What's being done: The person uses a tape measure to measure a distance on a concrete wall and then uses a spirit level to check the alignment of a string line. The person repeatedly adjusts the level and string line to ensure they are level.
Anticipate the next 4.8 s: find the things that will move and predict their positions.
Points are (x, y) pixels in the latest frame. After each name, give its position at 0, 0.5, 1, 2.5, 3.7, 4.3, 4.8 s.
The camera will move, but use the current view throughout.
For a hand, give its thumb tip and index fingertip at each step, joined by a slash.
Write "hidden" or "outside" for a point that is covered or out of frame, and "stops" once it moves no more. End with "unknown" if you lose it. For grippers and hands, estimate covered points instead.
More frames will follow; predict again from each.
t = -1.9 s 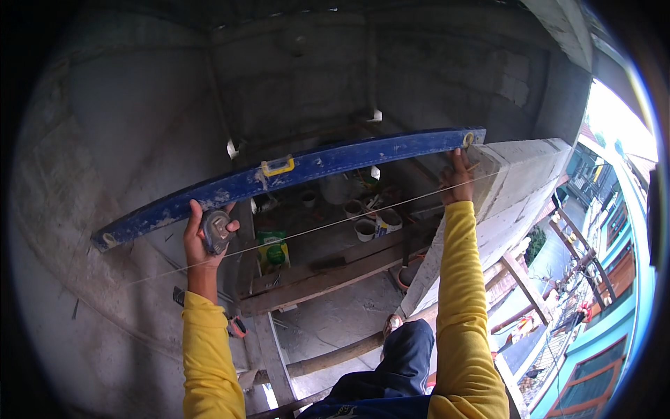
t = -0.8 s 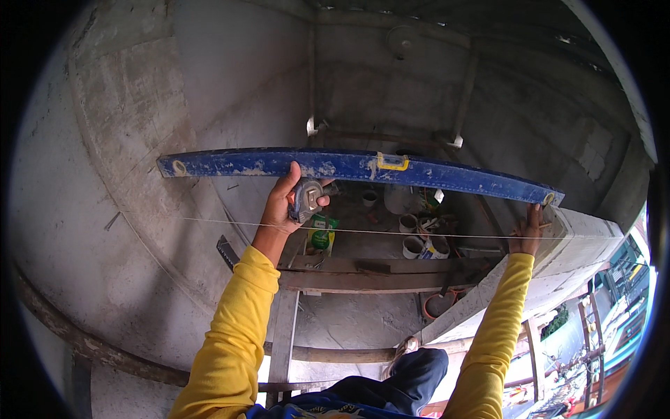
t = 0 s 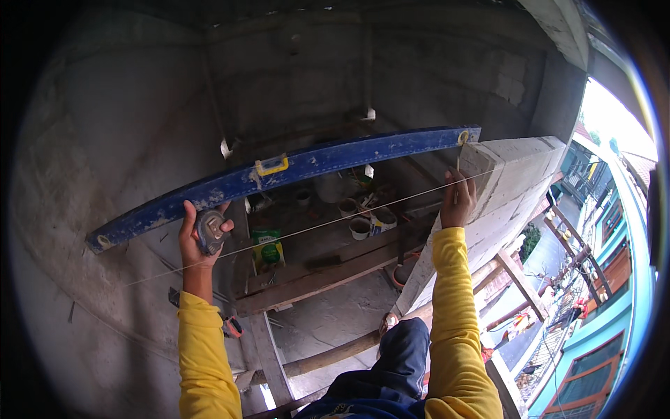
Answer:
thin marking nail: (457, 168) (460, 157) (463, 155) (462, 153) (462, 152) (434, 173) hidden
right hand: (452, 177)/(453, 169) (455, 170)/(457, 157) (457, 170)/(460, 157) (454, 167)/(458, 155) (459, 163)/(462, 156) (427, 180)/(429, 168) (440, 147)/(439, 142)

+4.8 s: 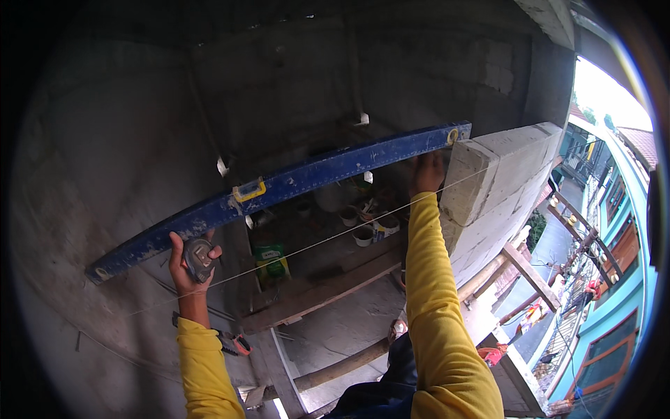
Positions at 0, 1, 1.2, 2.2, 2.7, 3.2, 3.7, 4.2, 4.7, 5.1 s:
long blue spirit level: (253, 197) (249, 200) (251, 198) (251, 198) (257, 197) (236, 208) (235, 205) (250, 202) stops
right hand: (430, 148)/(428, 143) (431, 149)/(435, 141) (436, 146)/(439, 138) (441, 145)/(444, 143) (449, 141)/(455, 139) (443, 146)/(448, 145) (444, 136)/(447, 136) (432, 141)/(438, 138) (434, 145)/(438, 142) (425, 150)/(429, 145)

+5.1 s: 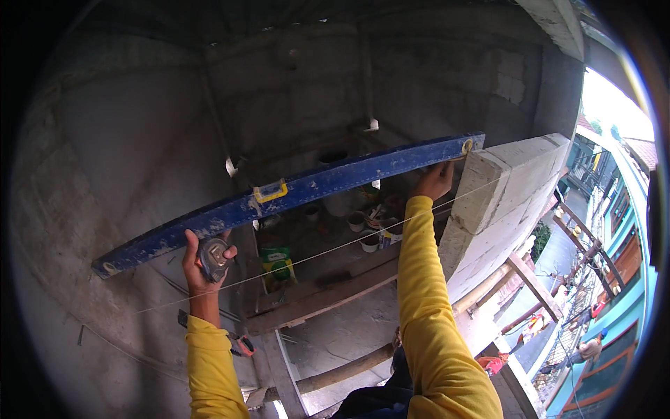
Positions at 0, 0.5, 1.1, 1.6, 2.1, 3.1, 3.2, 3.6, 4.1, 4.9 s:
grey tape measure: (214, 258) (236, 247) (226, 248) (225, 250) (222, 252) (217, 255) stops
left hand: (184, 233)/(203, 220) (213, 221)/(230, 216) (202, 221)/(219, 209) (198, 222)/(221, 213) unknown
right hand: (443, 159)/(447, 154) (433, 278)/(432, 266) (432, 325)/(432, 319) (432, 324)/(431, 322) (432, 323)/(432, 325) (426, 334)/(428, 330) stops

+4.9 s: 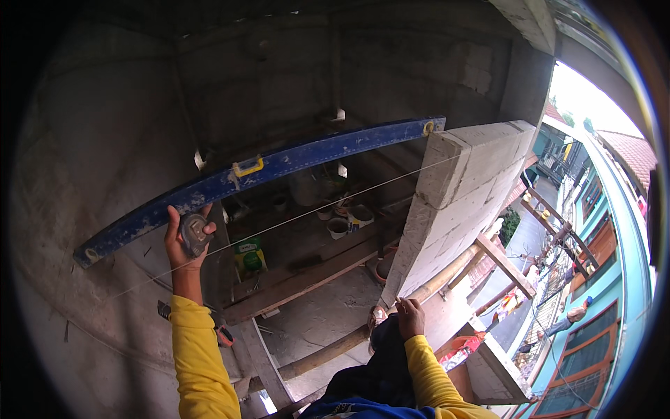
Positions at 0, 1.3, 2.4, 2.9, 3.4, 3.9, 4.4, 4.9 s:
long blue spirit level: (250, 174) (238, 176) (235, 177) (236, 177) (236, 177) (234, 177) (235, 178) (251, 169)
thin marking nail: (398, 301) (411, 293) (407, 296) (408, 294) (408, 294) (409, 294) (409, 293) (401, 300)
right hand: (398, 305)/(401, 300) (408, 297)/(407, 297) (406, 298)/(406, 299) (409, 296)/(407, 294) (410, 295)/(409, 292) (410, 296)/(409, 291) (410, 296)/(410, 291) (400, 303)/(402, 300)

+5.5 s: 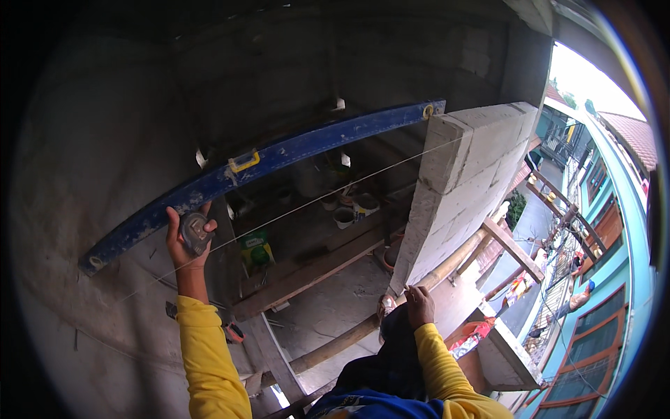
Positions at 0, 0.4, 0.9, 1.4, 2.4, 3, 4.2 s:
long blue spirit level: (247, 169) (247, 168) (247, 173) (272, 242) (279, 294) (290, 326) (289, 354)
grey tape measure: (195, 233) (194, 233) (196, 234) (229, 275) (272, 317) (293, 349) (304, 379)
thin marking nail: (407, 287) (407, 287) (407, 287) (408, 289) (419, 272) (417, 272) (413, 272)
left hand: (165, 210)/(184, 192) (165, 210)/(183, 192) (166, 210)/(186, 196) (215, 250)/(225, 246) (257, 297)/(265, 298) (280, 325)/(288, 334) (295, 353)/(302, 362)
right hand: (408, 293)/(409, 289) (408, 293)/(409, 289) (407, 293)/(409, 288) (409, 294)/(410, 290) (416, 279)/(419, 272) stops

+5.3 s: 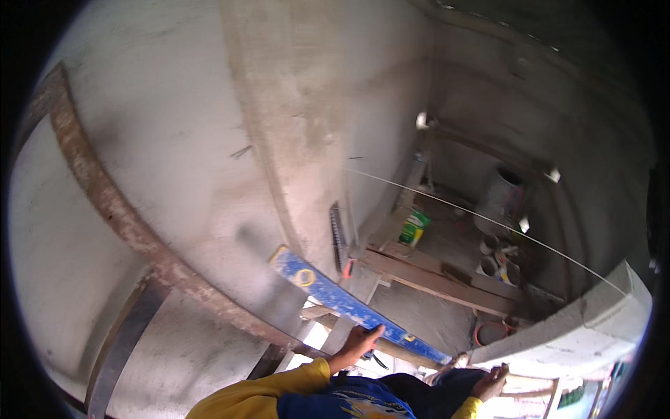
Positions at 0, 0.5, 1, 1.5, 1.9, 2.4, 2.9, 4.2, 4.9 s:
long blue spirit level: (387, 330) (388, 323) (386, 324) (385, 324) (385, 323) (388, 320) (393, 315) (481, 255) (500, 179)
grey tape measure: (368, 352) (363, 341) (358, 341) (358, 339) (356, 338) (357, 336) (359, 330) (439, 274) (451, 191)
left hand: (382, 326)/(375, 341) (370, 316)/(369, 320) (365, 316)/(366, 320) (363, 314)/(364, 318) (361, 314)/(363, 316) (359, 312)/(363, 314) (360, 307)/(365, 308) (441, 246)/(448, 249) (445, 156)/(457, 162)
right hand: (498, 369)/(503, 365) (491, 363)/(497, 359) (492, 364)/(497, 360) (492, 363)/(498, 360) (492, 365)/(497, 361) (493, 364)/(498, 361) (494, 365)/(497, 363) (559, 290)/(549, 280) (583, 235)/(576, 230)

